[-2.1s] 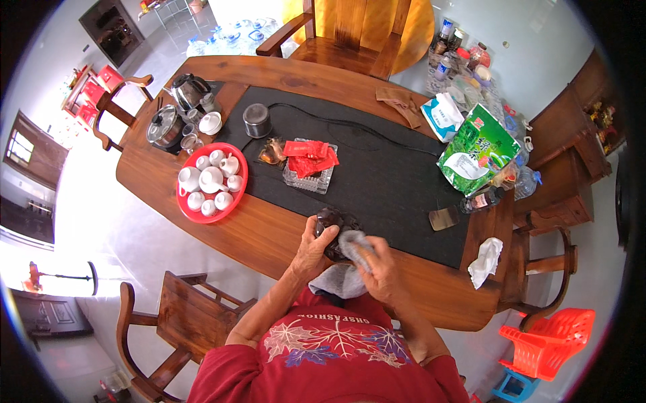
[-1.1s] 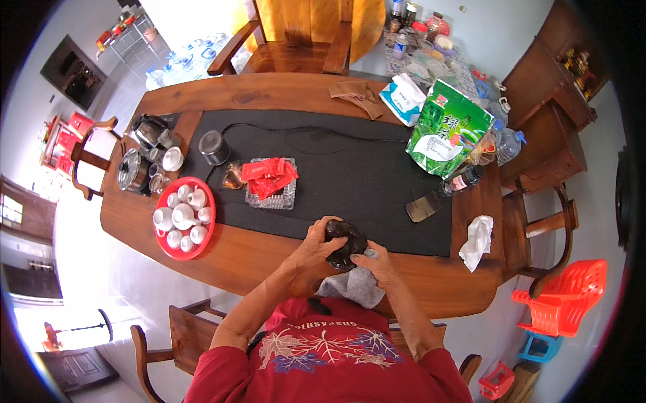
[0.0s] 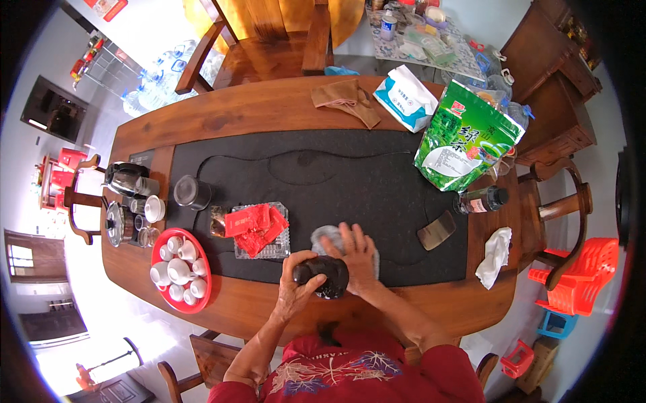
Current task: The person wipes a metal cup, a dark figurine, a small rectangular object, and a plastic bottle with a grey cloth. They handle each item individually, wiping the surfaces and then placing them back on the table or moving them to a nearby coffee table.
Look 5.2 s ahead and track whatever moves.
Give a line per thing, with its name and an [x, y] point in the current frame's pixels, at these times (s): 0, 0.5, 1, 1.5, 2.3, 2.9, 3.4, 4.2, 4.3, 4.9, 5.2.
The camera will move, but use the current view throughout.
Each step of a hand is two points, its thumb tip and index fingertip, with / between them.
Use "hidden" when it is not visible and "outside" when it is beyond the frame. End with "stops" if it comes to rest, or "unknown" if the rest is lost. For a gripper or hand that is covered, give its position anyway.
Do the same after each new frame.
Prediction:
grey cloth: [338, 247] [350, 185] [401, 183] [381, 261] [446, 237] [447, 245] [420, 281] [411, 309] [396, 325] [385, 326] [405, 342]
dark figurine: [324, 276] [324, 253] [339, 215] stops
small flat rectangular brush: [436, 231] [436, 231] [436, 231] [436, 231] hidden hidden hidden hidden hidden hidden [349, 293]
left hand: [324, 277]/[312, 256] [330, 260]/[316, 235] [345, 222]/[336, 199] [349, 220]/[342, 198] [413, 237]/[413, 222] [415, 253]/[417, 250] [398, 276]/[399, 271] [390, 282]/[382, 261] [380, 286]/[381, 265] [356, 284]/[381, 266] [317, 280]/[352, 264]
right hand: [332, 259]/[330, 234] [347, 201]/[346, 178] [390, 196]/[399, 173] [377, 272]/[370, 255] [433, 247]/[439, 229] [426, 254]/[429, 238] [410, 275]/[412, 259] [403, 277]/[397, 264] [391, 296]/[389, 279] [382, 300]/[385, 286] [401, 308]/[400, 296]

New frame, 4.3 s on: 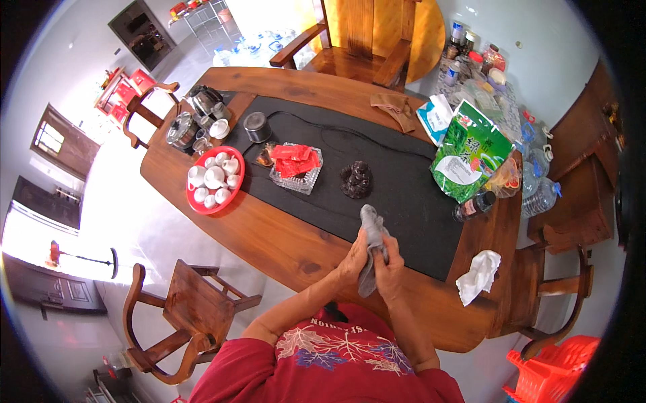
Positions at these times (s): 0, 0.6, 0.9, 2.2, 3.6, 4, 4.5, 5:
grey cloth: [371, 245] [364, 228] [374, 274] [339, 267] [327, 254] stops
small flat rectangular brush: hidden hidden [344, 225] [299, 213] [294, 184] [295, 179] [298, 175] [298, 175]
bunch of red packets: [295, 160] [295, 160] [295, 160] [295, 160] [308, 161] stops
left hand: [370, 234]/[377, 227] [352, 220]/[376, 221] [324, 209]/[355, 212] [297, 205]/[307, 206] [296, 177]/[305, 154] [294, 175]/[305, 154] [294, 174]/[305, 153] [291, 179]/[302, 153]
right hand: [375, 250]/[380, 235] [367, 247]/[374, 232] [380, 270]/[383, 257] [339, 261]/[345, 248] [310, 193]/[309, 200] [306, 189]/[309, 192] [304, 191]/[311, 192] [328, 227]/[337, 216]

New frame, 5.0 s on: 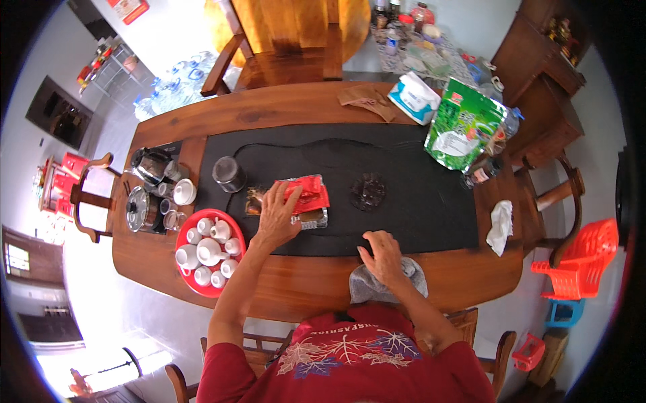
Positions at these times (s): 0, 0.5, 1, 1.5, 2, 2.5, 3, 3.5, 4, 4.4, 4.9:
grey cloth: [384, 282] [396, 273] [454, 239] [467, 247] [501, 217] [478, 231] [457, 271] [429, 334] [442, 300] [446, 284] [448, 284]
clear plastic bottle with black cap: [481, 173] [481, 173] [481, 173] [476, 171] [466, 207] [450, 252] [433, 286] [423, 288] [414, 290] [406, 292] [408, 266]
left hand: [298, 219]/[301, 188] [356, 256]/[365, 239] [432, 229]/[432, 201] [479, 183]/[468, 164] [471, 217]/[453, 196] [453, 263]/[445, 227] [436, 307]/[437, 267] [416, 320]/[423, 292] [423, 296]/[411, 269] [418, 284]/[409, 268] [426, 272]/[406, 248]
right hand: [361, 251]/[366, 237] [383, 273]/[383, 257] [436, 242]/[443, 225] [456, 249]/[455, 237] [487, 220]/[487, 203] [464, 220]/[451, 207] [437, 253]/[422, 236] [418, 319]/[406, 308] [422, 292]/[420, 282] [428, 265]/[418, 253] [432, 268]/[437, 250]

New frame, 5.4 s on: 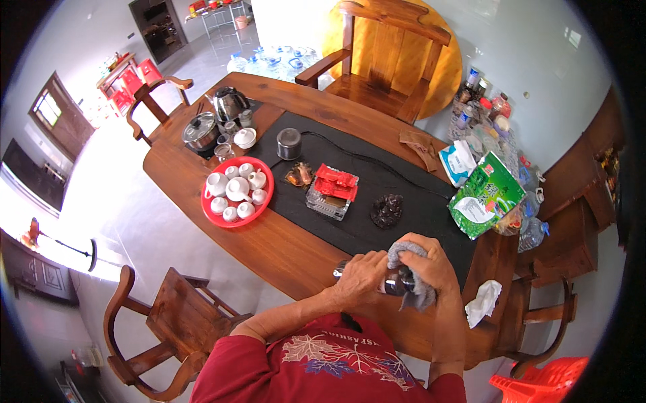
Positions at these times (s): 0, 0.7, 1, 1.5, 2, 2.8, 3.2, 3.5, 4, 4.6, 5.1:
grey cloth: [412, 270] [384, 284] [399, 271] [395, 250] [376, 245] [381, 255] [375, 239] [352, 258] [371, 267] [382, 257] [397, 251]
clear plastic bottle with black cap: [382, 279] [383, 232] [382, 219] [370, 252] [349, 220] [363, 268] [391, 268] [346, 226] [358, 218] [362, 245] [377, 256]
left hand: [391, 286]/[390, 262] [398, 256]/[390, 219] [409, 244]/[373, 200] [371, 248]/[370, 225] [328, 221]/[350, 208] [352, 238]/[371, 230] [376, 262]/[366, 224] [338, 218]/[340, 215] [332, 204]/[361, 203] [380, 260]/[367, 227] [395, 273]/[374, 233]
right hand: [401, 255]/[395, 252] [409, 258]/[390, 234] [407, 266]/[413, 236] [393, 244]/[394, 224] [369, 258]/[389, 227] [387, 252]/[388, 230] [382, 237]/[366, 224] [358, 260]/[375, 227] [371, 264]/[384, 236] [387, 256]/[389, 237] [392, 237]/[373, 228]

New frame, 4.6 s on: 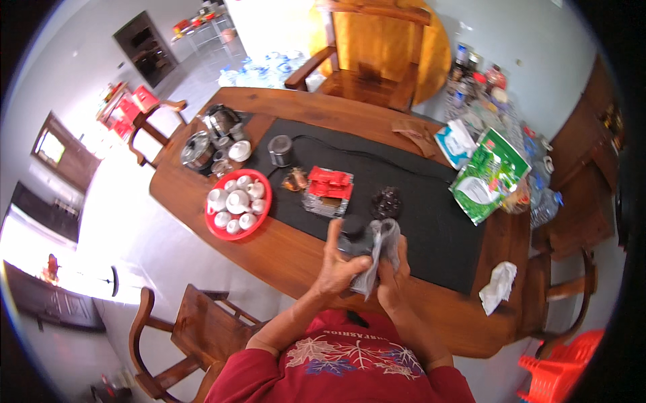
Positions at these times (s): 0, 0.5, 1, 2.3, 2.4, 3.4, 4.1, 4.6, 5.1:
grey cloth: [378, 254] [397, 246] [375, 281] [433, 266] [423, 267] [276, 263] [220, 341] [220, 374] outside
clear plastic bottle with black cap: [354, 245] [371, 254] [342, 245] [293, 267] [292, 268] [202, 315] [192, 385] outside outside
left hand: [373, 258]/[358, 225] [389, 270]/[365, 231] [346, 249]/[338, 217] [295, 260]/[280, 254] [295, 261]/[279, 255] [199, 309]/[189, 313] [178, 378]/[182, 390] outside outside
right hand: [382, 253]/[383, 233] [389, 232]/[370, 225] [377, 251]/[361, 243] [420, 270]/[429, 251] [411, 273]/[419, 253] [275, 275]/[262, 272] [229, 332]/[223, 341] [231, 379]/[230, 384] outside

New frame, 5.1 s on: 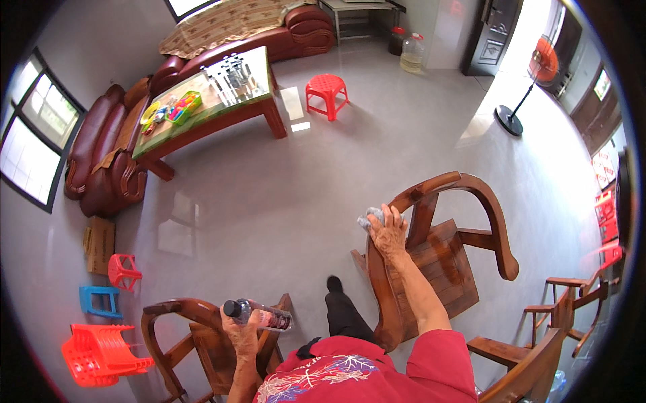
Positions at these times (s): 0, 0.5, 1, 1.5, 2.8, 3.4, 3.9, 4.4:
grey cloth: [374, 219] [397, 203] [323, 183] [221, 124] [251, 74] [270, 85] [274, 93] [295, 105]
clear plastic bottle with black cap: [258, 316] [235, 250] [201, 203] [203, 120] [232, 67] [247, 76] [248, 77] hidden
left hand: [257, 312]/[241, 305] [234, 243]/[219, 236] [199, 192]/[188, 196] [207, 110]/[198, 112] [228, 62]/[225, 64] [249, 72]/[244, 72] [248, 73]/[243, 74] [247, 69]/[237, 66]
right hand: [374, 229]/[372, 218] [392, 210]/[395, 201] [314, 175]/[314, 173] [220, 117]/[218, 117] [254, 67]/[258, 68] [278, 79]/[280, 83] [282, 87]/[287, 91] [310, 101]/[311, 105]

